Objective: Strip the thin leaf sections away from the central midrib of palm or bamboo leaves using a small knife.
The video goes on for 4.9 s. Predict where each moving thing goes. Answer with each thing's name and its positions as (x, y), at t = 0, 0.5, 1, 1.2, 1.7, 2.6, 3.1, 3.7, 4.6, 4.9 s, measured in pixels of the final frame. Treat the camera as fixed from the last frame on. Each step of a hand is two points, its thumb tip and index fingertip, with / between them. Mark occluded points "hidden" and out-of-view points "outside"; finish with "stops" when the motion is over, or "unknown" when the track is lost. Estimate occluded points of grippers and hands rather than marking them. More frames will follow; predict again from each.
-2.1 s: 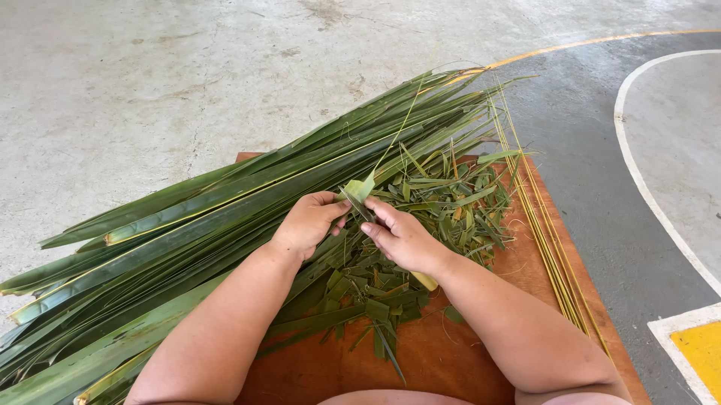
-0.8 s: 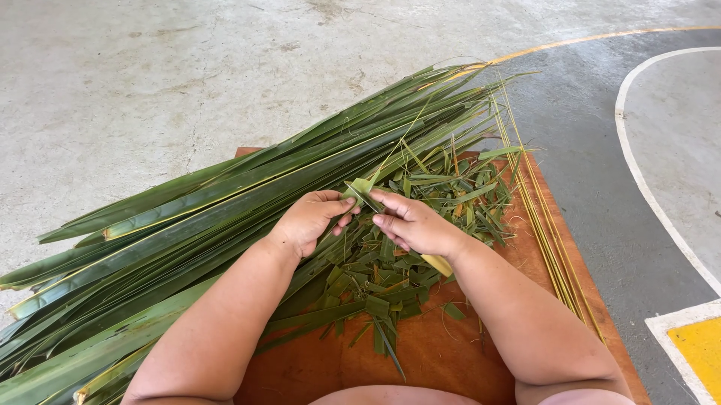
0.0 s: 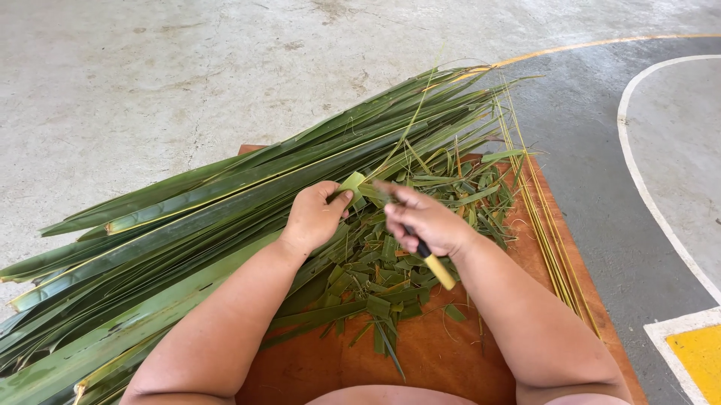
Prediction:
small knife with yellow and black handle: (415, 239) (395, 248) (391, 242) (387, 237) (389, 200) (391, 234) (410, 203) (391, 253) (389, 219) (419, 228)
long green palm leaf with midrib: (342, 191) (335, 183) (349, 193) (349, 191) (349, 191) (340, 203) (336, 201) (340, 206) (344, 207) (341, 202)
left hand: (350, 194)/(350, 198) (340, 186)/(341, 181) (354, 201)/(352, 198) (353, 199)/(354, 201) (353, 197)/(355, 204) (351, 205)/(353, 200) (348, 199)/(343, 204) (352, 206)/(348, 210) (357, 206)/(351, 210) (354, 202)/(348, 206)
right hand: (387, 209)/(374, 186) (375, 221)/(352, 198) (368, 221)/(357, 194) (365, 227)/(361, 194) (379, 203)/(378, 168) (368, 218)/(371, 206) (393, 196)/(397, 189) (365, 222)/(362, 230) (378, 212)/(386, 210) (396, 195)/(388, 192)

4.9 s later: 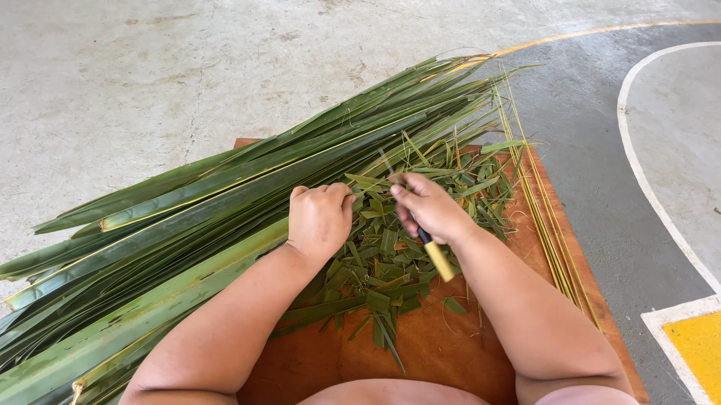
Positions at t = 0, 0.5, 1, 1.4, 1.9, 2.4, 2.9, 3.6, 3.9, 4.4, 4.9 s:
small knife with yellow and black handle: (418, 223) (404, 223) (396, 196) (396, 234) (390, 219) (416, 178) (394, 230) (393, 238) (393, 238) (403, 197) (392, 245)
long green palm leaf with midrib: (338, 197) (345, 185) (346, 185) (344, 186) (345, 183) (345, 183) (346, 189) (340, 193) (342, 196) (340, 199) (335, 200)
left hand: (351, 197)/(346, 201) (348, 190)/(337, 190) (351, 189)/(348, 194) (349, 190)/(344, 190) (350, 187)/(351, 194) (351, 189)/(351, 196) (342, 192)/(343, 186) (349, 193)/(348, 193) (350, 200)/(354, 191) (349, 199)/(346, 202) (340, 198)/(337, 199)
right hand: (394, 190)/(386, 187) (390, 189)/(383, 165) (382, 190)/(379, 169) (372, 212)/(365, 186) (371, 209)/(369, 180) (403, 174)/(411, 147) (370, 211)/(361, 192) (367, 211)/(353, 198) (367, 210)/(356, 204) (392, 192)/(401, 181) (364, 217)/(355, 226)

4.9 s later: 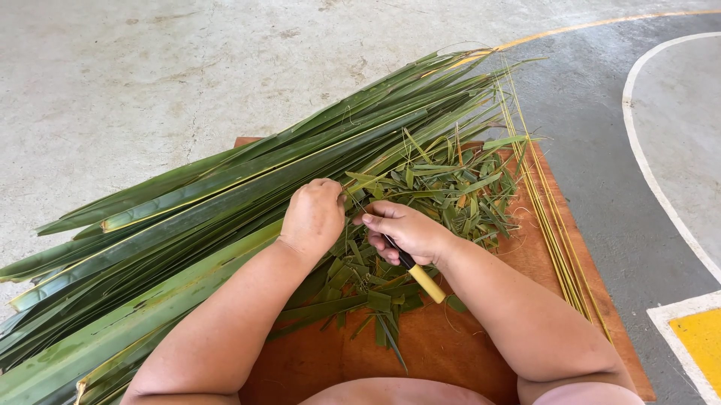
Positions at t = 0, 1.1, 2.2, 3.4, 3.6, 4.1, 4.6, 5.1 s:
small knife with yellow and black handle: (393, 244) (395, 237) (404, 217) (405, 214) (386, 231) (383, 230) (385, 218) (397, 225)
long green palm leaf with midrib: (336, 199) (342, 204) (337, 185) (345, 190) (338, 184) (343, 185) (348, 182) (343, 185)
left hand: (341, 197)/(337, 198) (353, 207)/(347, 210) (344, 189)/(336, 185) (352, 199)/(341, 191) (349, 195)/(341, 189) (352, 198)/(349, 196) (350, 194)/(352, 195) (350, 198)/(344, 189)
right hand: (365, 216)/(356, 226) (365, 217)/(372, 219) (395, 179)/(386, 165) (395, 182)/(381, 159) (368, 213)/(365, 170) (364, 215)/(356, 207) (366, 212)/(368, 180) (379, 195)/(367, 176)

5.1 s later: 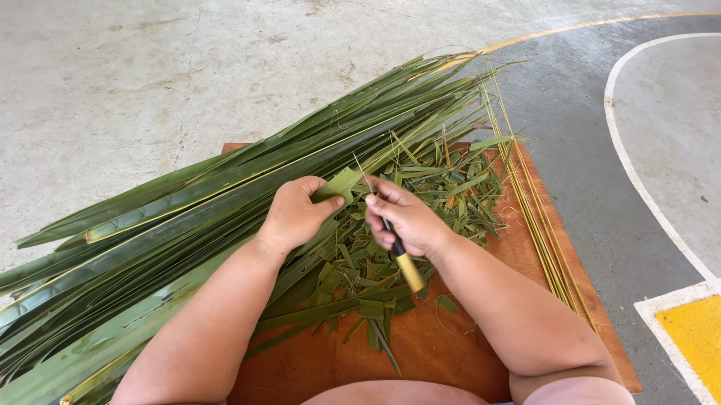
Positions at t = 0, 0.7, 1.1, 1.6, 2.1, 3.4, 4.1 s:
small knife with yellow and black handle: (389, 226) (374, 235) (376, 228) (380, 215) (396, 202) (380, 233) (384, 235)
left hand: (341, 201)/(335, 192) (333, 190)/(325, 191) (336, 203)/(333, 193) (335, 203)/(334, 197) (332, 181)/(338, 192) (333, 194)/(336, 189) (342, 210)/(349, 192)
right hand: (370, 197)/(358, 179) (356, 216)/(349, 183) (357, 215)/(349, 192) (364, 209)/(358, 181) (372, 197)/(383, 153) (358, 211)/(359, 181) (362, 209)/(359, 204)

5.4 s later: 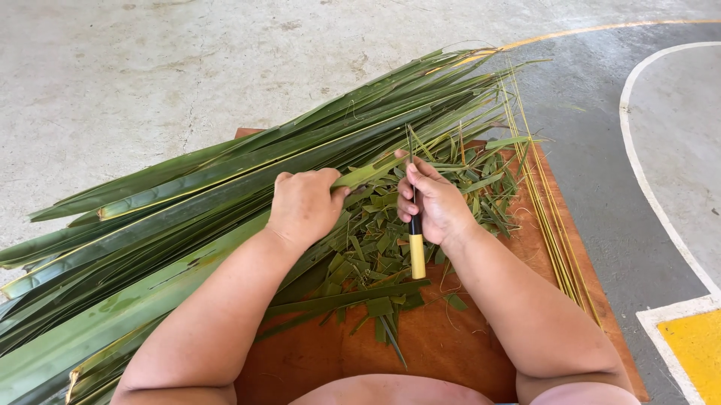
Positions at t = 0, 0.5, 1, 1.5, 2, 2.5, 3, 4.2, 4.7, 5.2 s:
small knife with yellow and black handle: (415, 205) (390, 240) (391, 237) (388, 212) (434, 195) (420, 203) (393, 238) (392, 225) (397, 200) (415, 201)
left hand: (345, 189)/(337, 183) (347, 185)/(341, 192) (352, 201)/(354, 189) (345, 200)/(347, 204) (344, 189)/(335, 196) (349, 188)/(334, 194) (346, 195)/(342, 201) (348, 201)/(350, 202) (345, 199)/(347, 202) (338, 195)/(340, 200)
right hand: (411, 165)/(397, 157) (369, 209)/(376, 184) (371, 202)/(374, 213) (368, 209)/(381, 214) (418, 163)/(424, 148) (409, 166)/(405, 166) (370, 206)/(364, 195) (367, 206)/(373, 215) (380, 197)/(401, 193) (392, 185)/(414, 133)

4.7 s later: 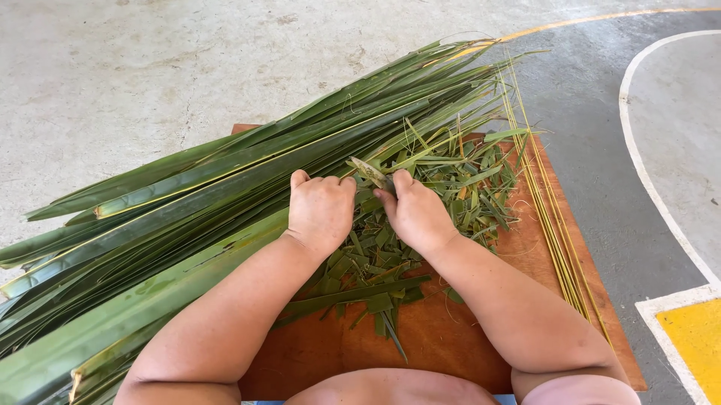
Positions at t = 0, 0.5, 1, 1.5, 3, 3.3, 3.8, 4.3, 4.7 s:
small knife with yellow and black handle: (395, 195) (414, 196) (428, 184) (390, 224) (381, 230) (377, 213) (397, 229) (391, 230) (392, 239)
left hand: (343, 195)/(345, 198) (336, 191)/(338, 196) (350, 182)/(339, 190) (355, 187)/(344, 170) (347, 189)/(339, 180) (345, 191)/(342, 181) (339, 179)/(330, 185) (342, 198)/(344, 202) (337, 198)/(336, 200)
right hand: (378, 192)/(399, 188) (390, 180)/(412, 127) (418, 155)/(428, 127) (379, 188)/(371, 165) (361, 209)/(349, 200) (360, 209)/(360, 181) (368, 211)/(360, 200) (368, 203)/(364, 216) (364, 210)/(362, 223)

